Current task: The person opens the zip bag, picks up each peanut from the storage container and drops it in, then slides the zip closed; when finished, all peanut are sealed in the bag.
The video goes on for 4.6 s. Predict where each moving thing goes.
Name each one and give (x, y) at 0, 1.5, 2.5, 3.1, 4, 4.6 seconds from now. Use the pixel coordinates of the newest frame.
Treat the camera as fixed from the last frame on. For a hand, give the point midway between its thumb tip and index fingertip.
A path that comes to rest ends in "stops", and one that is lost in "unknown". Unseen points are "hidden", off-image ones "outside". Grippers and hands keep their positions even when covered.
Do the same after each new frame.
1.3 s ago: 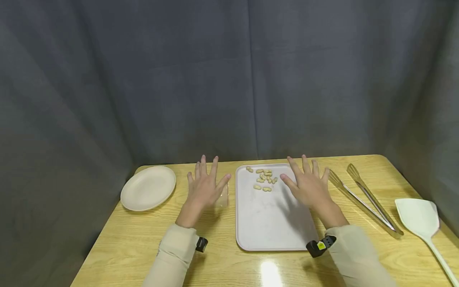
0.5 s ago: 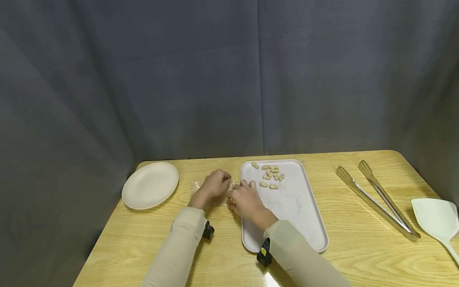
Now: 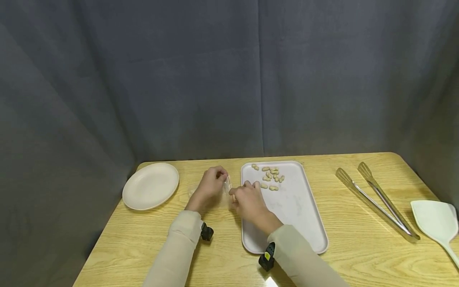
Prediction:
clear zip bag: (215, 194) (225, 203) (229, 199) stops
left hand: (228, 174) (231, 181) (233, 186) (226, 188) (232, 184) (240, 185)
right hand: (231, 197) (238, 189) (236, 186) (244, 186) (247, 185) (249, 185)

